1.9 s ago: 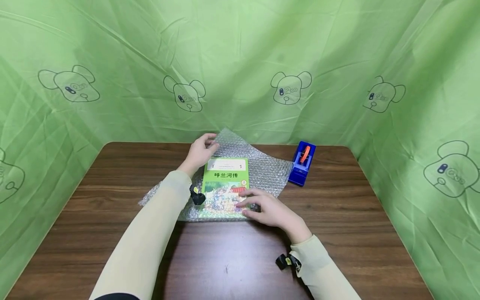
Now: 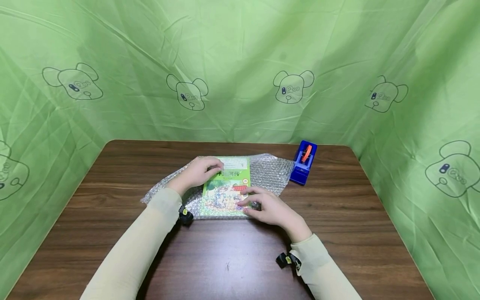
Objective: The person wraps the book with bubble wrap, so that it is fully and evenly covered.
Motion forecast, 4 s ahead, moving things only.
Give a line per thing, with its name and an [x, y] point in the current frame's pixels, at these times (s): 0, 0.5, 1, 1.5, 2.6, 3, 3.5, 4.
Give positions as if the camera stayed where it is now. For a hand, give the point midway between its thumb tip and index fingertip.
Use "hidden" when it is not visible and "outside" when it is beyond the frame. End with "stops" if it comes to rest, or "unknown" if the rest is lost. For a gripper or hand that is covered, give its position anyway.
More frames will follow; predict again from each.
left hand: [221, 170] [220, 176] [223, 182] [222, 188] [222, 187] unknown
right hand: [240, 210] [240, 210] [240, 210] [240, 210] [240, 210] [240, 210] [240, 211] [250, 202]

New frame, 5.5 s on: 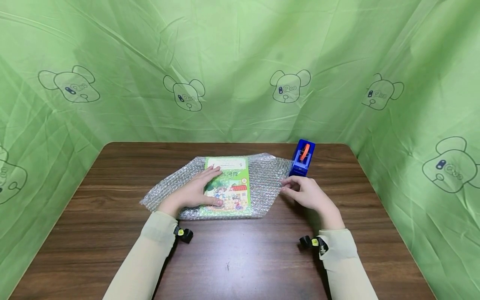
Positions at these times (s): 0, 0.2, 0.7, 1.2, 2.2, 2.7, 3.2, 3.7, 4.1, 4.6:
right hand: [282, 187] [285, 188] [287, 187] [281, 188] [272, 188] [272, 187] [272, 186] [271, 183] [268, 181] [264, 179]

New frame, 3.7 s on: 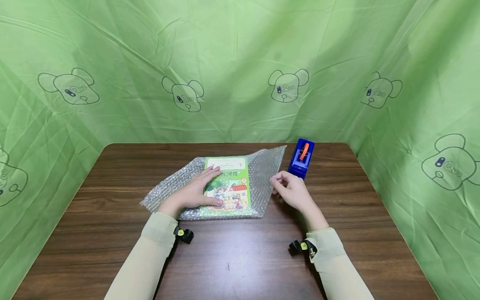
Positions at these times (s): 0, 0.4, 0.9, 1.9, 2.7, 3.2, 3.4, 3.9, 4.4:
right hand: [270, 183] [268, 181] [263, 179] [248, 180] [236, 182] [231, 186] [232, 186] [234, 184] [233, 180]

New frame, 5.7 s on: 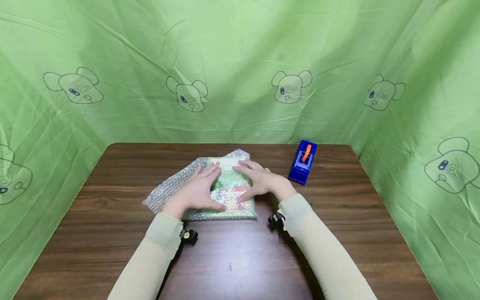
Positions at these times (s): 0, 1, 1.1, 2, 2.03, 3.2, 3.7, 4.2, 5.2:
right hand: [234, 183] [238, 187] [239, 190] stops

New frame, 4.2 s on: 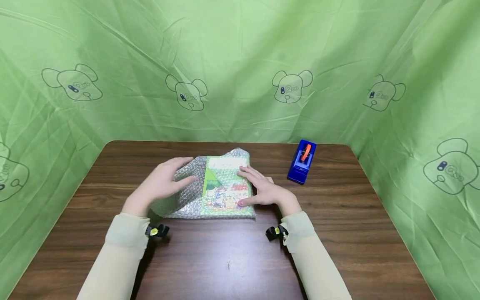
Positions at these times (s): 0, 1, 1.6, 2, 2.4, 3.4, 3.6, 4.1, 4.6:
left hand: [191, 169] [145, 167] [157, 179] [157, 185] [161, 184] [174, 169] [177, 169] [185, 174] [195, 168]

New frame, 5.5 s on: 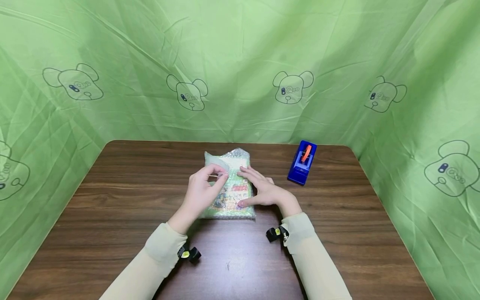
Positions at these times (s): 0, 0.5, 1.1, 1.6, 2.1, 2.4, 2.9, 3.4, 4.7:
left hand: [224, 176] [232, 182] [235, 187] [236, 188] [239, 192] [235, 195] [235, 197] [235, 194] [218, 181]

